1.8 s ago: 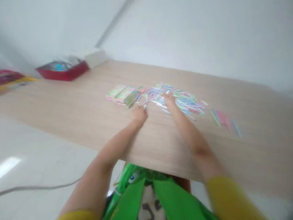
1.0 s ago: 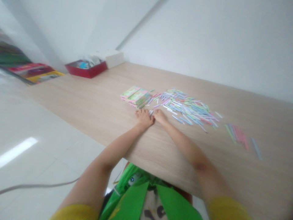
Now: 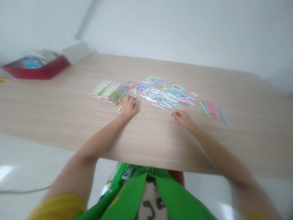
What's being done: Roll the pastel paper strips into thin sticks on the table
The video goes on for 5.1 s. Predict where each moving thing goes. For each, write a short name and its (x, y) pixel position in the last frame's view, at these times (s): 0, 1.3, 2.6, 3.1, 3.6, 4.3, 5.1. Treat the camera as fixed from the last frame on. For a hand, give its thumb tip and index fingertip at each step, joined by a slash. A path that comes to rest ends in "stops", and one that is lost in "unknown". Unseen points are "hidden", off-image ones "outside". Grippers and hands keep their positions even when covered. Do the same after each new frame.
light blue pen barrel: hidden hidden hidden hidden (155, 105) (161, 108) (167, 112)
thin white pen refill: hidden hidden hidden hidden hidden (183, 116) (190, 128)
left hand: (135, 105)/(135, 100) (146, 97)/(148, 97) (152, 101)/(152, 101) (154, 102)/(153, 103) (153, 105)/(156, 104) (164, 109)/(161, 107) (168, 112)/(165, 117)
right hand: (175, 114)/(172, 115) (173, 107)/(172, 106) (163, 103)/(163, 101) unknown

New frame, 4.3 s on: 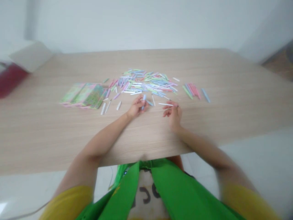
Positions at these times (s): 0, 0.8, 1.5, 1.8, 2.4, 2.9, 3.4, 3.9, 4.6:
light blue pen barrel: (144, 102) (150, 104) (159, 115) (162, 114) (165, 116) (167, 120) (167, 122) (166, 120) (167, 118)
thin white pen refill: (166, 105) (175, 115) (170, 111) (172, 110) (192, 105) (188, 108) (178, 120) (179, 114) (178, 114)
left hand: (147, 102)/(145, 101) (150, 104)/(150, 110) (163, 118)/(160, 112) (161, 115)/(160, 111) (162, 117)/(161, 117) (164, 121)/(162, 121) (164, 124)/(164, 124) (160, 121)/(162, 121) (160, 119)/(163, 119)
right hand: (177, 102)/(168, 104) (184, 101)/(177, 109) (166, 108)/(166, 109) (167, 106)/(169, 107) (193, 98)/(190, 101) (185, 103)/(186, 112) (178, 117)/(164, 112) (179, 113)/(167, 104) (189, 107)/(176, 101)

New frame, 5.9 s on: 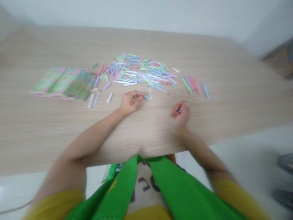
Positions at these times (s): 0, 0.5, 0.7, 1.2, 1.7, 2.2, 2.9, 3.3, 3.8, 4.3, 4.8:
thin white pen refill: (184, 105) (172, 102) (170, 104) (167, 103) (168, 103) (164, 104) (159, 111) stops
left hand: (144, 99)/(144, 98) (138, 98)/(139, 99) (137, 98)/(137, 98) (132, 102)/(133, 99) (133, 99)/(134, 100) (150, 97)/(149, 98) (157, 107)/(157, 111) stops
right hand: (186, 102)/(177, 112) (174, 101)/(170, 112) (173, 102)/(168, 112) (170, 103)/(166, 111) (170, 103)/(166, 111) (166, 104)/(164, 111) (160, 110)/(160, 113) stops

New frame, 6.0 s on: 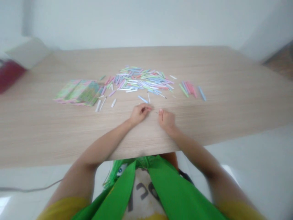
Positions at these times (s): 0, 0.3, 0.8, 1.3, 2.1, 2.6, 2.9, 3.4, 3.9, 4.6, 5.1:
thin white pen refill: (159, 112) (167, 110) (178, 107) (183, 106) (185, 107) (185, 104) (184, 104) (190, 103) (183, 108) (193, 103) (193, 104)
tiny white plastic piece: (139, 106) (139, 106) (139, 106) (139, 106) (129, 96) stops
left hand: (150, 110)/(150, 109) (133, 97)/(136, 95) (132, 99)/(135, 99) (139, 106)/(139, 107) (130, 98)/(131, 96) (124, 97)/(126, 95) (120, 95)/(123, 93) (145, 94)/(148, 94) (137, 97)/(139, 95) (136, 98)/(139, 98) (114, 77)/(117, 77)
right hand: (160, 110)/(160, 115) (171, 106)/(164, 113) (183, 103)/(175, 111) (190, 102)/(179, 110) (188, 101)/(182, 111) (186, 102)/(182, 109) (186, 101)/(181, 108) (193, 99)/(185, 107) (189, 103)/(178, 112) (200, 99)/(188, 108) (198, 98)/(188, 109)

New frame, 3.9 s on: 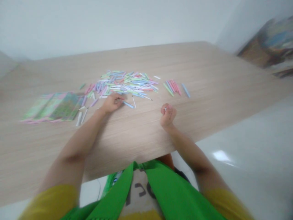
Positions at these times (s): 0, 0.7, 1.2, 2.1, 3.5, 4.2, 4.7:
thin white pen refill: (166, 109) (176, 103) (175, 104) (174, 103) (174, 106) (144, 120) (142, 123)
left hand: (121, 102)/(123, 100) (120, 104)/(124, 103) (92, 85)/(96, 85) (109, 86)/(111, 87) (143, 90)/(144, 90) (132, 114)/(129, 119) (132, 113)/(131, 119)
right hand: (170, 104)/(162, 115) (181, 98)/(172, 108) (178, 98)/(172, 109) (174, 99)/(171, 109) (178, 100)/(171, 111) (145, 116)/(147, 121) (141, 120)/(145, 124)

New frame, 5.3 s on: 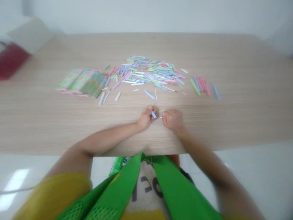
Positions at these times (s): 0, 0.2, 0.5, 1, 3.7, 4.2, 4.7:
light blue pen barrel: hidden hidden hidden (163, 117) (164, 116) (161, 122) (163, 123)
light blue pen cap: (154, 115) (153, 115) (153, 110) (157, 113) (158, 100) (157, 104) (160, 105)
left hand: (155, 104)/(152, 112) (154, 104)/(151, 111) (157, 107)/(152, 107) (163, 115)/(161, 103) (167, 107)/(161, 104) (161, 117)/(160, 112) (168, 117)/(162, 114)
right hand: (162, 114)/(164, 119) (161, 113)/(163, 119) (163, 110)/(164, 115) (167, 109)/(162, 110) (169, 89)/(153, 105) (165, 93)/(151, 110) unknown

